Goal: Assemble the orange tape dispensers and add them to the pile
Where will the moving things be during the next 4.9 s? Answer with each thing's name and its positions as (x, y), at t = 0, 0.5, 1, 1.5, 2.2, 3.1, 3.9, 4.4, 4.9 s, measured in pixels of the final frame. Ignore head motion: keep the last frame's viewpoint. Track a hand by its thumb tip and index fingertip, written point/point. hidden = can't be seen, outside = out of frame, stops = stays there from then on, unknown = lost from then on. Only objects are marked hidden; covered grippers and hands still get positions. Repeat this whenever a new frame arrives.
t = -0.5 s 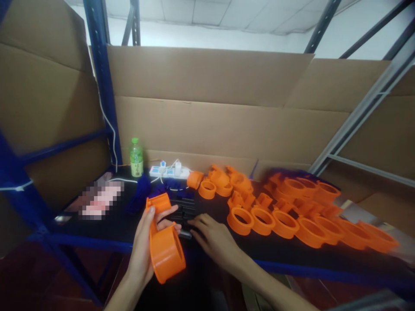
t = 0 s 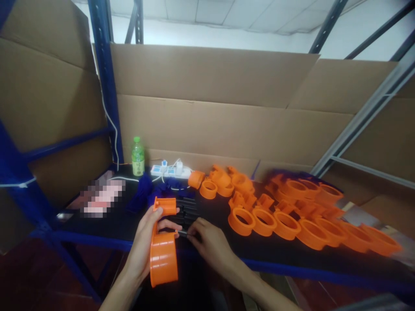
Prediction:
orange tape dispenser body: (164, 246) (169, 258) (170, 261) (184, 270) (171, 257) (182, 264) (176, 260) stops
small metal blade: (184, 232) (197, 213) (199, 218) (194, 219) (174, 205) (176, 211) (170, 208) (169, 207) (163, 207)
black plastic roller: hidden hidden hidden hidden (190, 204) (178, 216) (172, 213) (172, 211) (166, 211)
small blue end cap: hidden hidden hidden hidden hidden hidden hidden (174, 182) (182, 203)
left hand: (164, 207)/(170, 204) (174, 215)/(184, 213) (177, 217)/(187, 217) (192, 228)/(197, 225) (172, 213)/(179, 213) (181, 218)/(183, 213) (170, 211)/(181, 221) (169, 210)/(181, 222) (164, 211)/(172, 210)
right hand: (192, 234)/(191, 236) (202, 214)/(204, 220) (202, 218)/(207, 224) (198, 220)/(204, 224) (193, 206)/(192, 202) (190, 219)/(182, 212) (173, 184)/(171, 179) (172, 184)/(173, 179) (185, 206)/(183, 197)

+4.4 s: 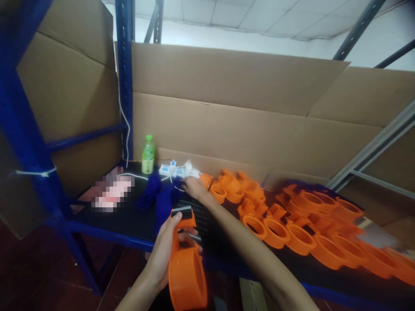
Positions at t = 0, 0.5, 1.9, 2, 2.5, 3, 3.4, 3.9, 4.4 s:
orange tape dispenser body: (186, 263) (186, 261) (193, 277) (198, 276) (180, 258) (166, 245) (169, 240) (196, 261) (205, 272)
small blue end cap: (182, 183) (193, 206) (198, 221) (196, 219) (173, 208) (158, 202) (156, 200) (180, 217) (189, 225)
blue plastic guard flap: hidden hidden hidden hidden hidden hidden (178, 204) (198, 226) (206, 236)
left hand: (181, 212)/(192, 225) (176, 212)/(183, 212) (189, 220)/(194, 222) (188, 220)/(194, 219) (177, 207)/(182, 204) (162, 200)/(170, 197) (160, 198)/(166, 195) (186, 216)/(185, 205) (197, 225)/(193, 214)
right hand: (180, 184)/(181, 180) (197, 209)/(194, 200) (202, 236)/(197, 227) (201, 230)/(198, 226) (186, 215)/(180, 209) (170, 203)/(172, 194) (182, 194)/(182, 184) (207, 235)/(201, 222) (215, 247)/(210, 234)

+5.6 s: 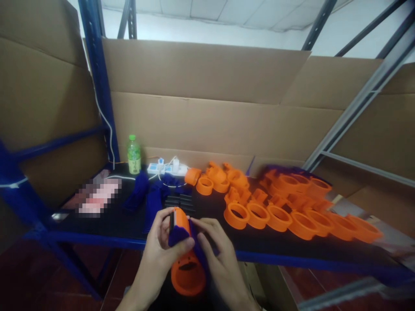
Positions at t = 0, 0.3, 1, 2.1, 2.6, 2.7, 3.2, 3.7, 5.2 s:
orange tape dispenser body: (187, 261) (181, 249) (192, 270) hidden (259, 187) stops
orange tape dispenser body: hidden hidden (239, 179) (239, 179) (239, 179) (239, 179) (240, 179) (230, 165) (170, 263)
small metal blade: (174, 219) (175, 222) (178, 230) hidden hidden hidden hidden hidden hidden
small blue end cap: (178, 236) (164, 224) (178, 253) hidden hidden hidden hidden hidden hidden
blue plastic guard flap: (198, 244) (192, 235) (205, 259) hidden hidden hidden hidden hidden hidden
left hand: (190, 236)/(176, 209) (176, 221)/(164, 203) (195, 259)/(183, 213) (180, 218)/(175, 203) (187, 226)/(190, 217) (189, 228)/(192, 219) (194, 232)/(199, 226) (187, 221)/(193, 213) (179, 214)/(185, 214)
right hand: (197, 236)/(193, 221) (189, 257)/(191, 221) (205, 233)/(203, 232) unknown

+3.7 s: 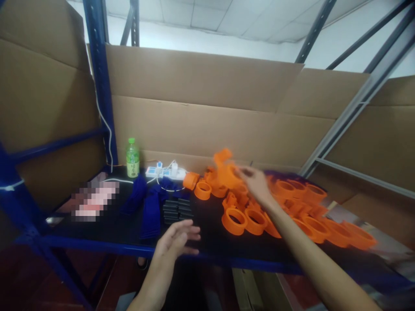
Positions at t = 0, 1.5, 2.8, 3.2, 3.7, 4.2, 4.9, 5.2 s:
orange tape dispenser body: (228, 171) (168, 269) (175, 284) (145, 261) (148, 257) (152, 251) (165, 257) (160, 257)
small metal blade: hidden (195, 226) (189, 235) (156, 206) (156, 204) (155, 203) (164, 209) (160, 208)
black plastic roller: hidden hidden hidden (177, 212) (176, 213) (174, 205) (165, 214) (160, 213)
left hand: (185, 226)/(191, 218) (177, 219)/(183, 219) (195, 246)/(196, 246) (157, 212)/(162, 213) (158, 210)/(162, 211) (157, 208)/(161, 208) (172, 216)/(171, 212) (166, 212)/(166, 209)
right hand: (234, 170)/(231, 168) (200, 225)/(201, 231) (193, 234)/(196, 241) (178, 215)/(177, 210) (180, 216)/(178, 211) (182, 207)/(185, 203) (177, 214)/(176, 214) (175, 215)/(171, 212)

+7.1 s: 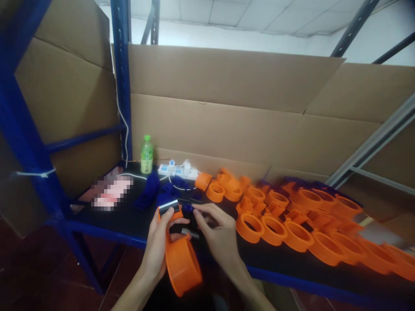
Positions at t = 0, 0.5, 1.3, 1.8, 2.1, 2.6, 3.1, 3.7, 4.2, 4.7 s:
orange tape dispenser body: (182, 256) (181, 264) (182, 274) (181, 279) (191, 282) (180, 260) (169, 240) (186, 242) (192, 244) (196, 243)
small metal blade: (169, 204) (172, 206) (179, 212) (179, 212) (180, 213) hidden hidden hidden hidden hidden
black plastic roller: (170, 209) (174, 211) (179, 218) (178, 220) (179, 221) hidden hidden hidden hidden hidden
small blue end cap: (187, 208) (188, 216) (191, 219) (189, 223) (191, 223) (175, 209) (154, 201) (163, 210) (166, 213) (170, 218)
blue plastic guard flap: hidden hidden hidden hidden hidden hidden hidden (176, 210) (194, 210) (192, 213)
left hand: (174, 208)/(176, 205) (178, 210)/(179, 207) (184, 220)/(188, 219) (183, 225)/(183, 218) (181, 224)/(185, 221) (179, 210)/(184, 208) (161, 201)/(163, 197) (170, 206)/(166, 200) (174, 211)/(169, 202) (178, 216)/(167, 202)
right hand: (194, 212)/(190, 206) (193, 222)/(184, 209) (198, 233)/(192, 212) (193, 239)/(190, 213) (196, 237)/(193, 210) (196, 215)/(188, 200) (173, 203)/(171, 188) (189, 216)/(179, 200) (195, 223)/(197, 203) (194, 222)/(197, 210)

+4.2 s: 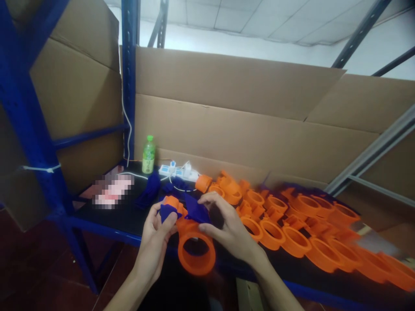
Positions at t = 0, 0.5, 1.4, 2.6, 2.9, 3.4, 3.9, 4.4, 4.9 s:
orange tape dispenser body: (193, 243) (197, 243) (194, 252) hidden hidden hidden hidden (288, 197) (288, 197)
orange tape dispenser body: (254, 198) (254, 198) (254, 198) (254, 198) (254, 198) (254, 198) (254, 198) (257, 181) (186, 235)
small blue end cap: (167, 213) (171, 217) (177, 233) hidden hidden hidden hidden hidden hidden
blue plastic guard flap: (196, 210) (193, 213) (203, 242) hidden hidden hidden (279, 182) stops
left hand: (176, 211)/(170, 202) (179, 216)/(168, 202) (190, 241)/(178, 204) (189, 218)/(189, 211) (194, 223)/(195, 219) (193, 228)/(200, 225) (194, 228)/(202, 227) (192, 223)/(199, 222) (176, 212)/(178, 200)
right hand: (196, 223)/(198, 204) (195, 222)/(198, 211) (198, 218)/(200, 219) unknown

